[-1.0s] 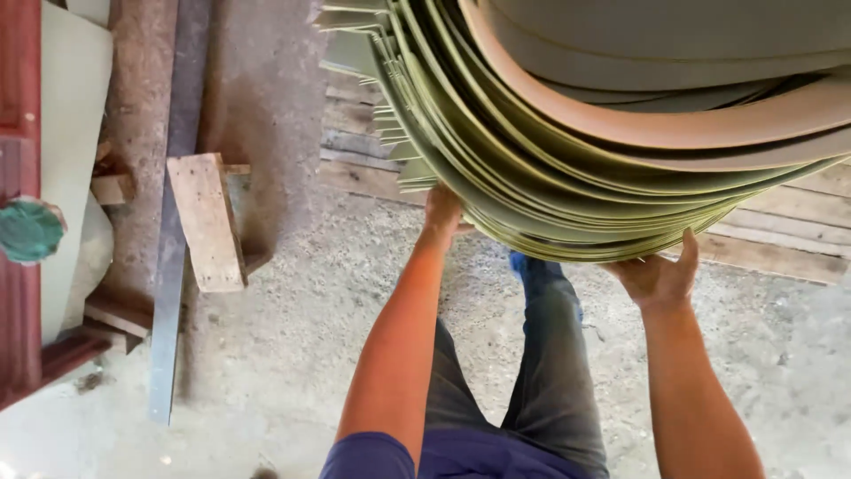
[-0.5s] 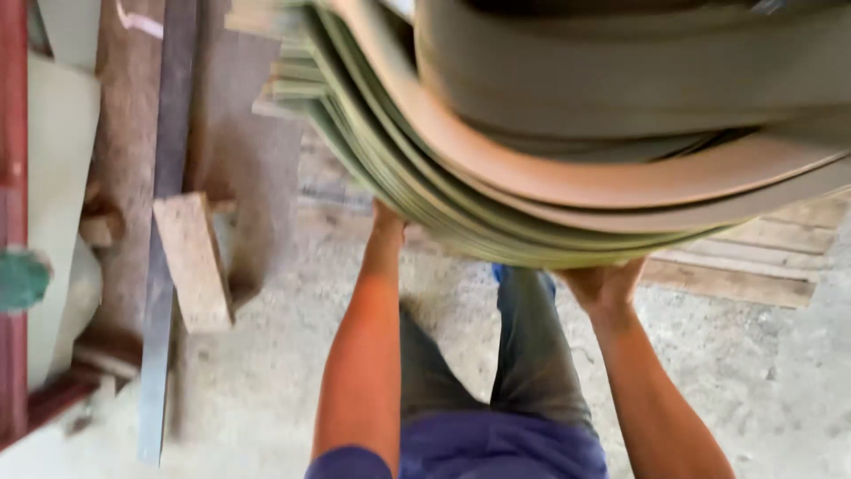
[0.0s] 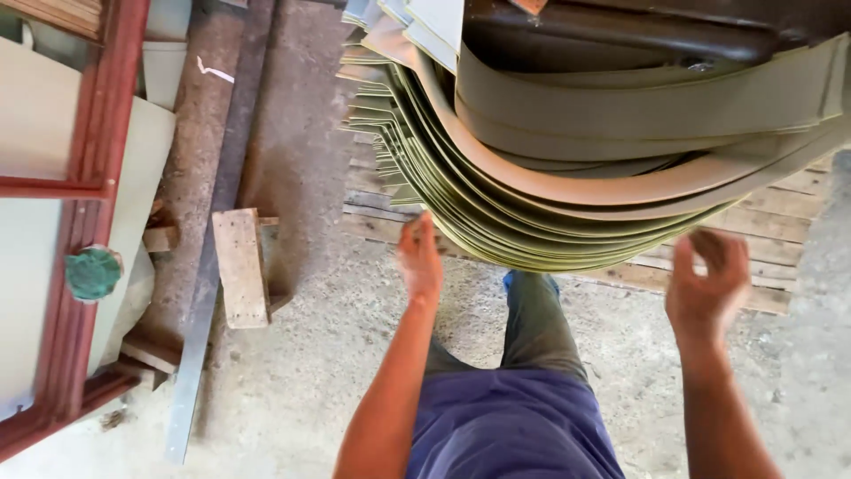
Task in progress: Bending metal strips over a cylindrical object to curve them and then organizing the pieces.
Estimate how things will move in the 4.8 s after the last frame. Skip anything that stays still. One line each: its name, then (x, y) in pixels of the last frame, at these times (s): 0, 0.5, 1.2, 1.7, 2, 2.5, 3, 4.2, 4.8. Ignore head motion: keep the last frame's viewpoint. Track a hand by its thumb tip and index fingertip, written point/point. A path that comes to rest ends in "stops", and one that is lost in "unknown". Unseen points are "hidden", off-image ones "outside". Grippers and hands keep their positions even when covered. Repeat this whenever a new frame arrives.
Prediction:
bundle of pointed metal strips: (565, 113) (565, 113) (469, 67) (468, 21) (481, 18) outside (561, 12) (598, 37) outside
left hand: (424, 214)/(428, 216) (458, 116)/(373, 114) (437, 61)/(363, 63) (475, 73)/(418, 46) (523, 61)/(456, 11) outside (584, 48)/outside (621, 81)/outside outside
right hand: (680, 241)/(695, 238) (516, 140)/(533, 73) (422, 54)/outside (446, 16)/outside outside outside outside outside outside

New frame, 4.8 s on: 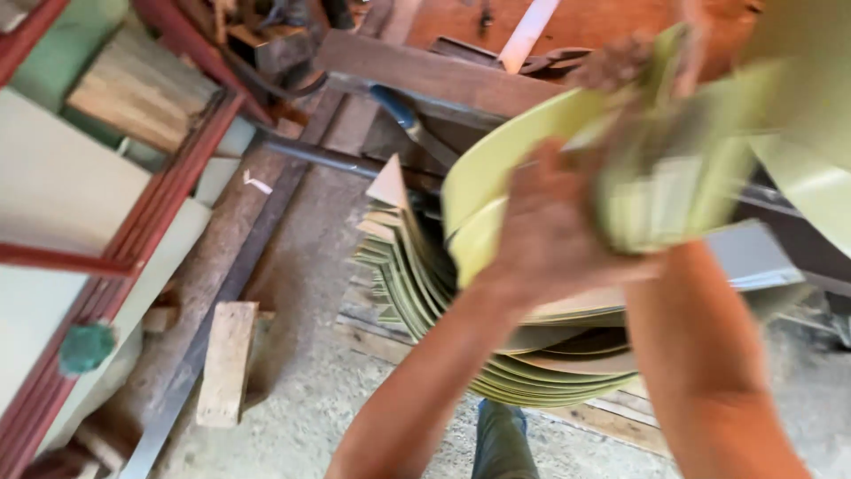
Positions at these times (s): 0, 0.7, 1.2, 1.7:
bundle of pointed metal strips: (625, 213) (496, 207) (471, 208) (513, 202)
left hand: (663, 261)/(659, 124) (531, 236)/(494, 116) (499, 228)/(468, 124) (566, 232)/(569, 139)
right hand: (603, 20)/(568, 79) (581, 91)/(522, 111) (451, 302)/(467, 202) (451, 231)/(462, 195)

